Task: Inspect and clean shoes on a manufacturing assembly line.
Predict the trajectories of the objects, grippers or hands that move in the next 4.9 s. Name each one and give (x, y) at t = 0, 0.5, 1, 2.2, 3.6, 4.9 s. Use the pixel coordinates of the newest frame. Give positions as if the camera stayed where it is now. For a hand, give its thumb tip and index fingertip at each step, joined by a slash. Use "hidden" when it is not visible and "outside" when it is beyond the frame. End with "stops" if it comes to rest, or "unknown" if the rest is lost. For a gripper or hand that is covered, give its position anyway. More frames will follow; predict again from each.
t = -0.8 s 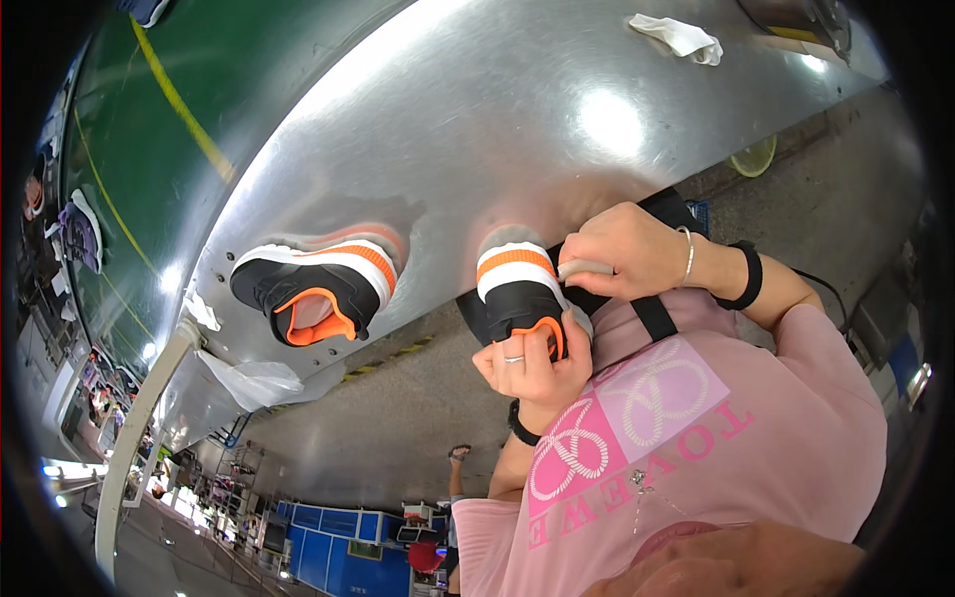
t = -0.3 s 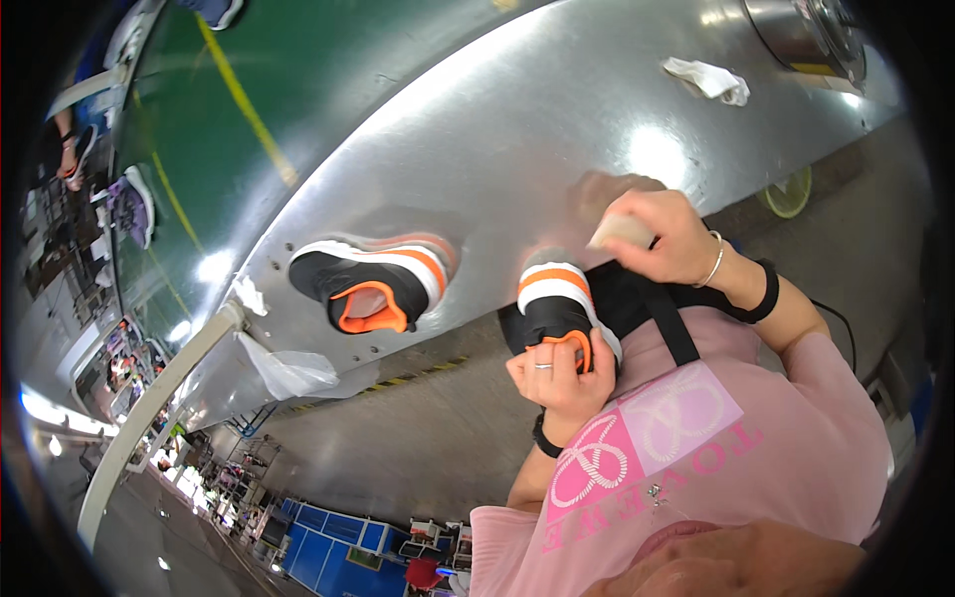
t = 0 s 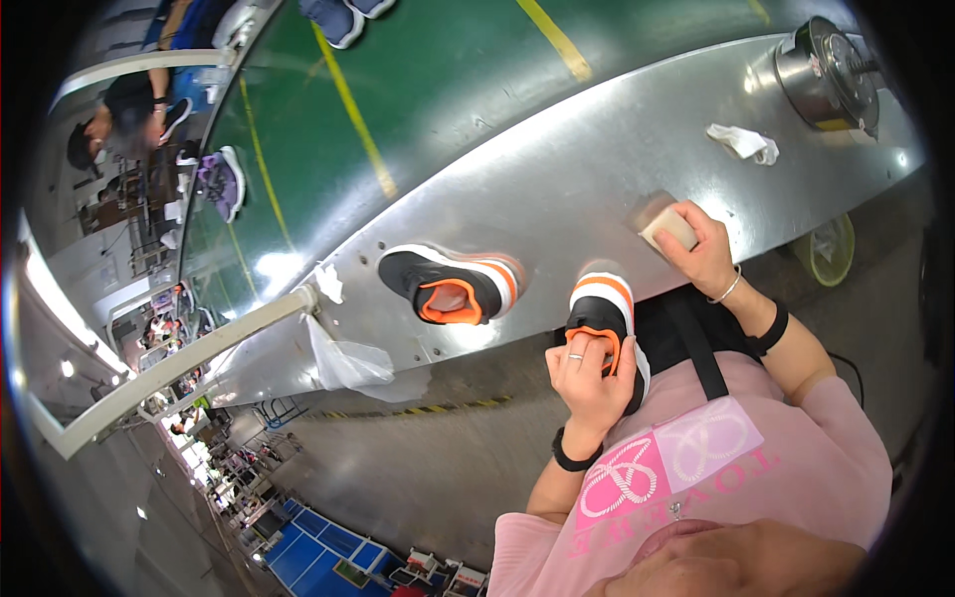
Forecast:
black and orange sneaker: (603, 328) (509, 199) (489, 212) (442, 214) (305, 177) (305, 177)
black and orange sneaker: (449, 284) (449, 284) (426, 284) (414, 262) (284, 217) (284, 217)
beige cleaning block: (667, 230) (663, 221) (654, 218) (644, 230) (672, 264) (693, 191)
pair of navy and red sneakers: (345, 15) (345, 15) (345, 15) (345, 15) (328, 21) (546, 240)
left hand: (631, 340)/(614, 351) (503, 283)/(509, 260) (474, 285)/(462, 257) (475, 246)/(450, 244) (339, 8)/(301, 14) (517, 302)/(547, 286)
right hand: (658, 235)/(662, 218) (654, 221)/(662, 205) (644, 220)/(654, 203) (637, 234)/(647, 216) (662, 262)/(668, 250) (690, 204)/(699, 177)

